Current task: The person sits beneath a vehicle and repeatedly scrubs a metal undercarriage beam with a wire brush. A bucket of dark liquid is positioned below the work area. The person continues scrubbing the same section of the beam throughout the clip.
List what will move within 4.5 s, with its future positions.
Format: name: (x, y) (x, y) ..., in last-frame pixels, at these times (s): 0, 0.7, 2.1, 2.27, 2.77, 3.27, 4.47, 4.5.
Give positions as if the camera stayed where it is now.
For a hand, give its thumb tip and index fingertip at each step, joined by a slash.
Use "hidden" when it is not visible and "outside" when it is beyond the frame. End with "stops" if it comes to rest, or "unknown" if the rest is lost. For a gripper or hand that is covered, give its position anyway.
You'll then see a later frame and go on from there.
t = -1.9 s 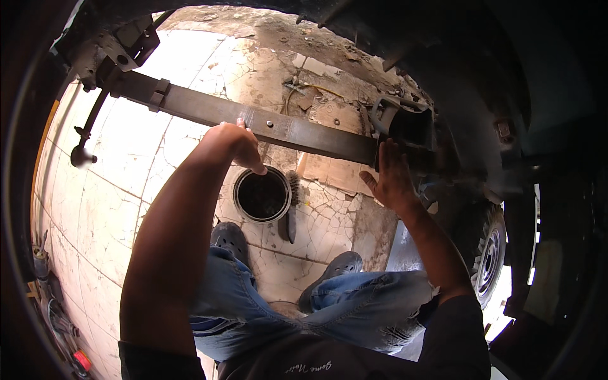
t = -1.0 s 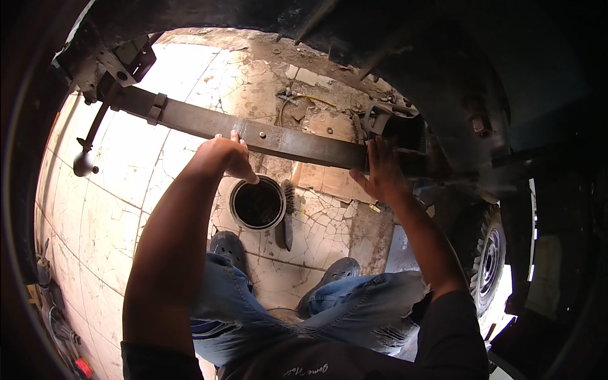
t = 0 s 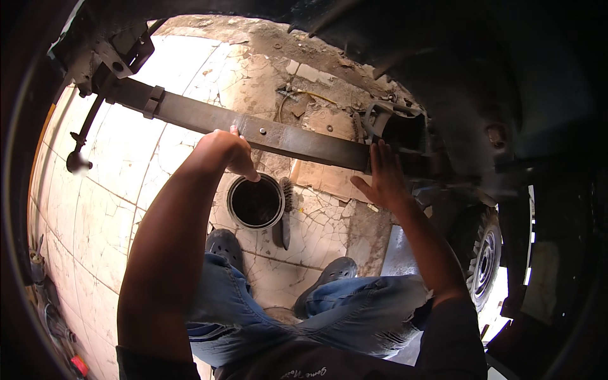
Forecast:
dark piece of sandpaper: (373, 161) hidden (371, 170) (371, 177) (370, 159) hidden hidden hidden
left hand: (255, 179)/(238, 140) (253, 180)/(239, 136) (252, 178)/(236, 139) (253, 178)/(237, 144) (253, 182)/(237, 137) (254, 182)/(237, 138) (245, 186)/(232, 139) (244, 187)/(231, 140)
right hand: (352, 180)/(376, 145) (351, 151)/(368, 139) (357, 187)/(375, 156) (356, 193)/(375, 162) (349, 177)/(371, 144) (343, 159)/(367, 132) (340, 168)/(360, 141) (338, 174)/(358, 146)

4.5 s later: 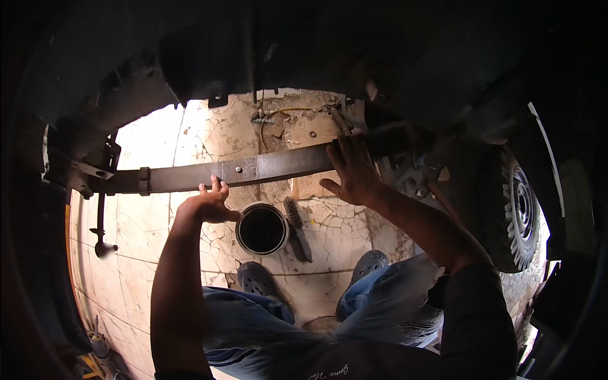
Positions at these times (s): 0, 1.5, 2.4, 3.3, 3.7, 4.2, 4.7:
right hand: (325, 176)/(333, 142) (324, 165)/(338, 130) (322, 161)/(328, 125) (330, 189)/(330, 151) (323, 158)/(327, 123) (330, 167)/(341, 132) (336, 182)/(343, 145)

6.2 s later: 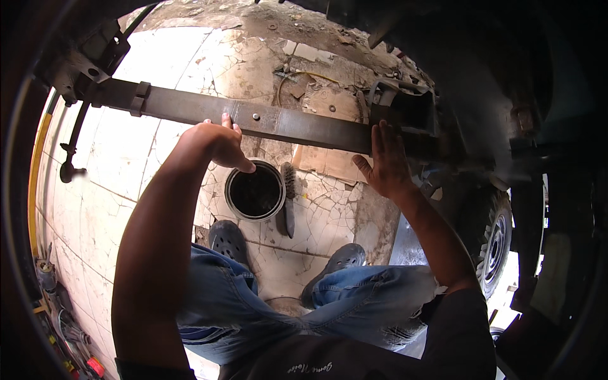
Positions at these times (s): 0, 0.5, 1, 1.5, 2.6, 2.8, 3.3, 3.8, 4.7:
dark piece of sandpaper: (375, 144) (375, 144) (375, 144) (369, 145) hidden hidden hidden (364, 158) (367, 152)
left hand: (249, 171)/(230, 126) (248, 168)/(229, 125) (251, 165)/(232, 141) unknown
right hand: (355, 156)/(378, 125) (380, 132)/(384, 133) (358, 160)/(375, 124) (348, 178)/(371, 130) (345, 152)/(377, 115) (344, 163)/(372, 118) (366, 163)/(372, 118) (367, 178)/(368, 135) (372, 175)/(373, 131)

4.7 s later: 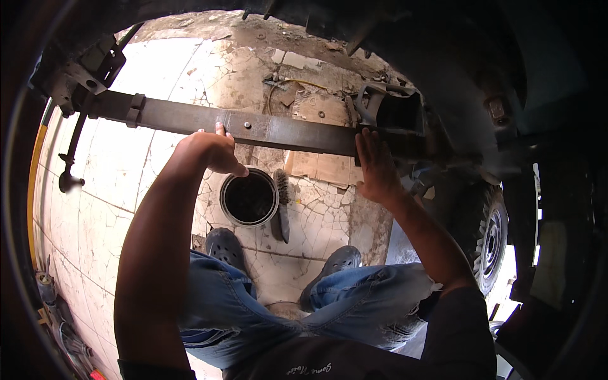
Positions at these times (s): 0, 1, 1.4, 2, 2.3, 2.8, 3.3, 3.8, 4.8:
right hand: (365, 176)/(364, 134) (359, 170)/(363, 124) (351, 176)/(374, 137) (342, 166)/(367, 132) (343, 147)/(369, 119) (346, 167)/(371, 135) (344, 168)/(368, 136) (343, 146)/(369, 117) (346, 169)/(372, 135)

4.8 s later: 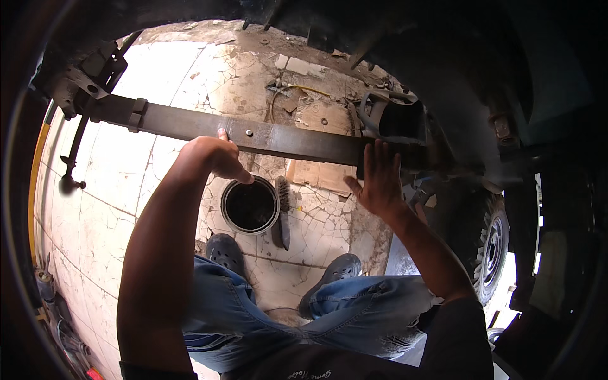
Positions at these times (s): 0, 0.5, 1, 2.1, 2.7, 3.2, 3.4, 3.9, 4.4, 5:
left hand: (250, 183)/(225, 145) (246, 180)/(225, 147) (247, 176)/(231, 156) (249, 182)/(227, 145) (251, 185)/(227, 142) stops
right hand: (346, 178)/(372, 144) (347, 179)/(372, 147) (347, 158)/(371, 128) (351, 163)/(371, 132) (351, 175)/(375, 144) (347, 186)/(365, 147) (348, 183)/(367, 145) (342, 188)/(360, 149) (342, 155)/(362, 124) (344, 154)/(364, 122)

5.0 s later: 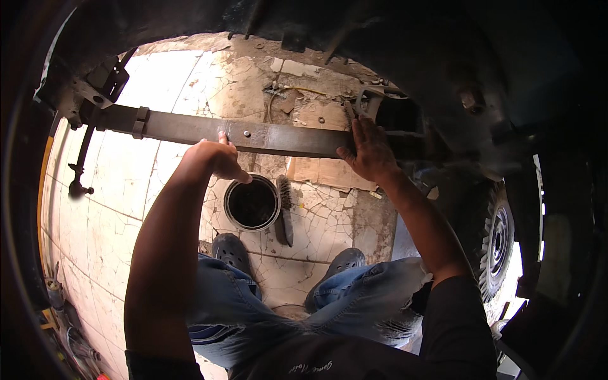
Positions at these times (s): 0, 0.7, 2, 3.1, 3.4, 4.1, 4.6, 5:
dark piece of sandpaper: hidden hidden hidden (366, 166) (368, 165) (371, 162) (371, 160) (373, 149)
right hand: (341, 151)/(359, 119) (339, 147)/(357, 118) (340, 152)/(362, 121) (352, 181)/(374, 144) (349, 166)/(374, 129) (357, 181)/(378, 139) (366, 186)/(375, 143) (375, 166)/(376, 132)

